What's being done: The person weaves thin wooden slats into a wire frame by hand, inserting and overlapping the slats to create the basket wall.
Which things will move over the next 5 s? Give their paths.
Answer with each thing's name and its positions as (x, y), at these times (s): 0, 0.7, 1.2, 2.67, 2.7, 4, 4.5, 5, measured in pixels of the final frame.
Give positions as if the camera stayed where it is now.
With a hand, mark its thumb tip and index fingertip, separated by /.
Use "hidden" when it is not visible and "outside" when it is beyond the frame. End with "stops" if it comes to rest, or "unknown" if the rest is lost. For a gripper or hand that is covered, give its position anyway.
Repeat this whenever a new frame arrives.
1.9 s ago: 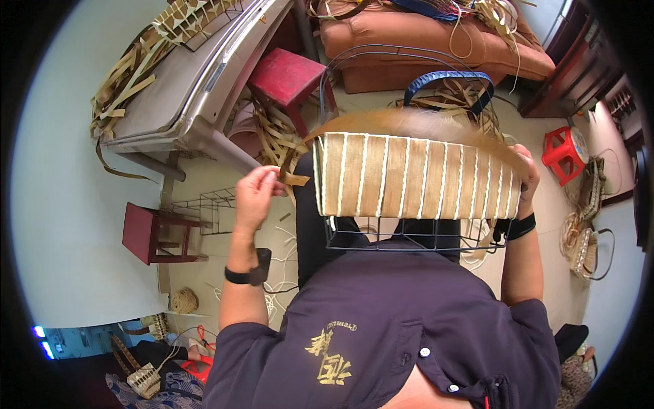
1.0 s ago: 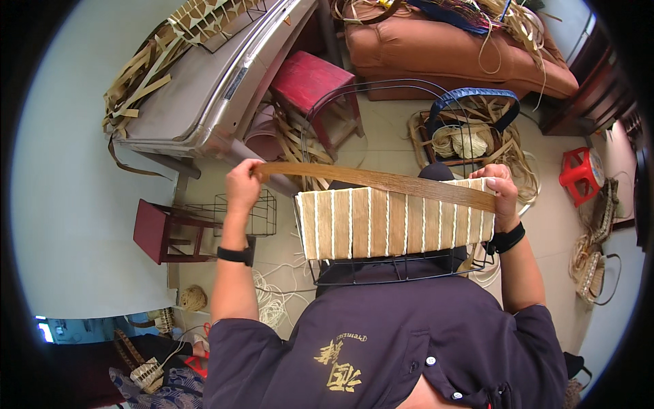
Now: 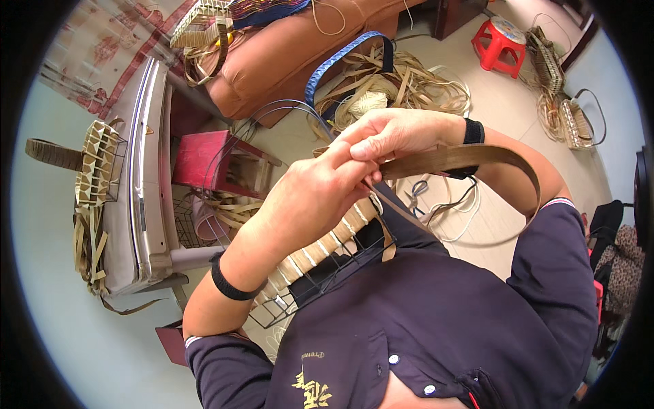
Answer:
long dark brown slat: (516, 162) (431, 191) (433, 190) (441, 191) (450, 182) (433, 170) (425, 174) (429, 167)
left hand: (361, 190)/(370, 168) (336, 165)/(328, 126) (343, 174)/(338, 159) (340, 182)/(341, 171) (342, 182)/(342, 171) (329, 198)/(336, 186) (332, 192)/(337, 183) (333, 193)/(339, 183)
right hand: (350, 149)/(350, 173) (389, 193)/(370, 195) (358, 168)/(357, 157) (371, 188)/(367, 186) (370, 189)/(366, 187) (367, 188)/(369, 180) (360, 192)/(364, 183) (373, 185)/(379, 182)

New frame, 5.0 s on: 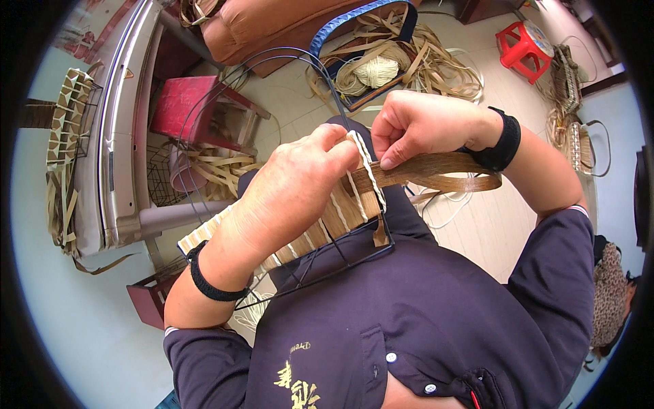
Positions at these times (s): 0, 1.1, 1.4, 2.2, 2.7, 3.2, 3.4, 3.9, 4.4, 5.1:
long dark brown slat: (455, 166) (455, 166) (458, 169) (395, 172) (424, 171) (416, 175) (420, 175) (362, 185) (352, 190) (432, 173)
left hand: (333, 171)/(344, 161) (315, 186)/(333, 134) (317, 184)/(330, 146) (319, 187)/(328, 173) (318, 191)/(326, 175) (306, 184)/(321, 162) (298, 194)/(315, 159) (298, 197)/(307, 180) (296, 195)/(310, 181) (296, 192)/(308, 181)
right hand: (383, 169)/(391, 166) (400, 168)/(395, 168) (394, 172)/(376, 167) (395, 188)/(342, 185) (407, 169)/(398, 158) (394, 177)/(392, 166) (394, 171)/(392, 161) (380, 181)/(357, 172) (382, 204)/(334, 189) (395, 167)/(389, 157)

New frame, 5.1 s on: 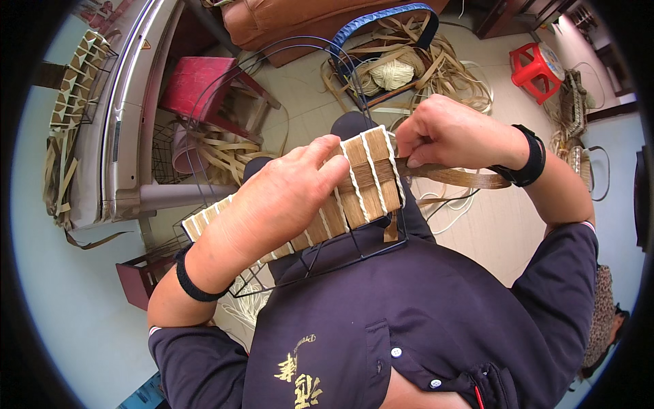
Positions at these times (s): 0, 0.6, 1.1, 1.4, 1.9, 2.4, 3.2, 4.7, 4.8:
wire basket frame with woven tan panel: (309, 207) (304, 207) (294, 212) (294, 212) (294, 210) (298, 207) (301, 205) stops
long dark brown slat: (450, 174) (451, 179) (360, 182) (356, 182) (349, 189) (359, 184) (350, 191) (440, 160) (440, 162)
left hand: (317, 178)/(331, 168) (306, 192)/(318, 183) (302, 199)/(313, 166) (302, 192)/(313, 176) (303, 189)/(312, 177) (304, 201)/(309, 186) (313, 200)/(302, 198) (312, 198)/(302, 192) (306, 203)/(303, 192)
right hand: (415, 165)/(410, 155) (411, 174)/(393, 152) (397, 229)/(348, 200) (397, 231)/(344, 202) (394, 223)/(343, 200) (396, 227)/(343, 195) (412, 207)/(364, 178) (415, 174)/(417, 171) (407, 177)/(409, 173)

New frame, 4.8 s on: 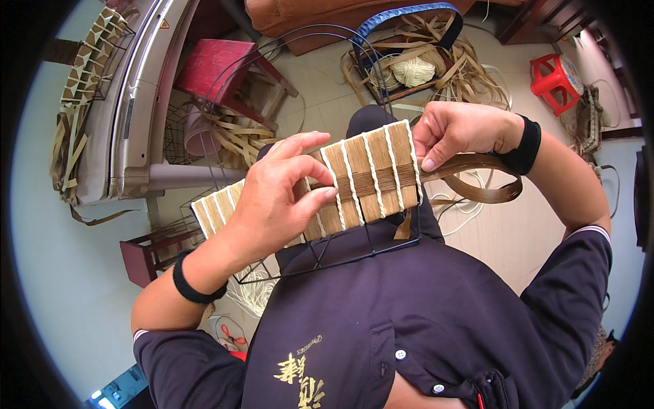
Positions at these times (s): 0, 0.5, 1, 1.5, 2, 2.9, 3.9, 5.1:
wire basket frame with woven tan panel: (317, 190) (315, 194) (311, 196) (310, 195) (311, 195) (308, 200) (299, 197) (302, 192)
long dark brown slat: (460, 164) (455, 170) (450, 169) (447, 168) (444, 172) (453, 172) (436, 165) (428, 149)
left hand: (321, 193)/(319, 181) (300, 196)/(306, 173) (296, 198)/(311, 190) (301, 199)/(318, 191) (302, 201)/(319, 185) (302, 184)/(310, 180) (297, 179)/(297, 170) (275, 194)/(272, 191)
right hand: (426, 175)/(428, 171) (447, 168)/(438, 165) (444, 168)/(440, 168) (444, 166)/(435, 167) (446, 171)/(437, 170) (525, 266)/(508, 232) (358, 241)/(325, 192) (351, 240)/(309, 196)

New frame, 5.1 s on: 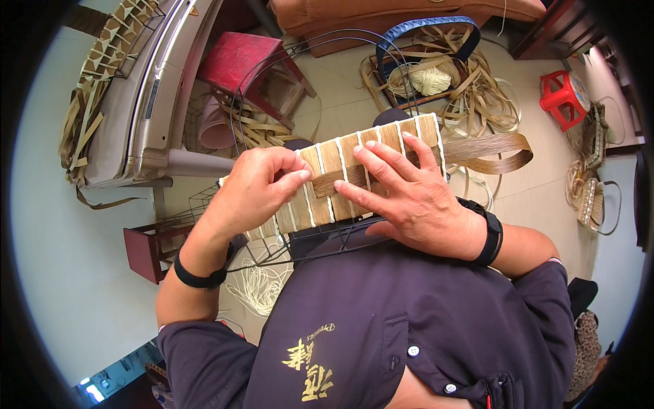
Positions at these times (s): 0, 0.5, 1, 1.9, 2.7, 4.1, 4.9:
long dark brown slat: (455, 149) (456, 153) (457, 153) (451, 153) (452, 157) (439, 167) (430, 171)
left hand: (308, 183)/(305, 179) (316, 196)/(309, 190) (321, 202)/(316, 209) (316, 189)/(312, 187) (306, 202)/(301, 199) (285, 189)/(282, 192) (294, 210)/(288, 212)
right hand: (377, 232)/(344, 185) (373, 236)/(339, 191) (372, 226)/(342, 186) (370, 225)/(337, 181) (371, 229)/(318, 195) (368, 211)/(328, 187) (355, 230)/(309, 198)

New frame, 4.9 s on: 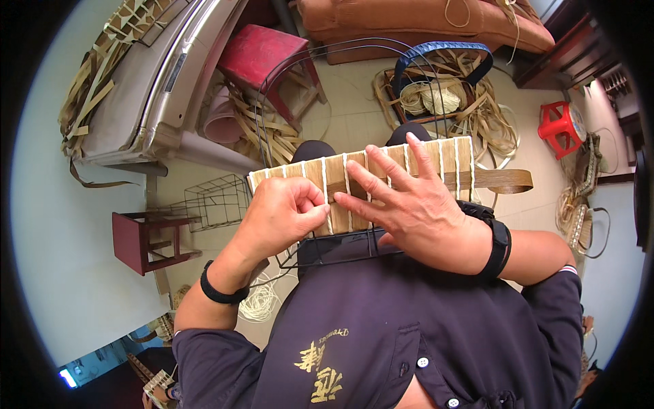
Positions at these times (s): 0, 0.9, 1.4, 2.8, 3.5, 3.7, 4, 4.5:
long dark brown slat: (460, 180) (452, 180) (454, 182) (446, 183) (443, 179) (440, 177) (440, 180) (441, 182)
left hand: (324, 207)/(317, 209) (304, 197)/(299, 195) (311, 216)/(302, 211) (313, 202)/(308, 195) (304, 201)/(296, 200) (289, 198)/(280, 199) (296, 210)/(300, 209) (293, 196)/(286, 193)
right hand: (382, 232)/(344, 195) (376, 221)/(334, 194) (372, 222)/(334, 195) (374, 241)/(333, 197) (373, 245)/(319, 198) (371, 241)/(321, 195) (365, 240)/(312, 198) (368, 232)/(314, 196)

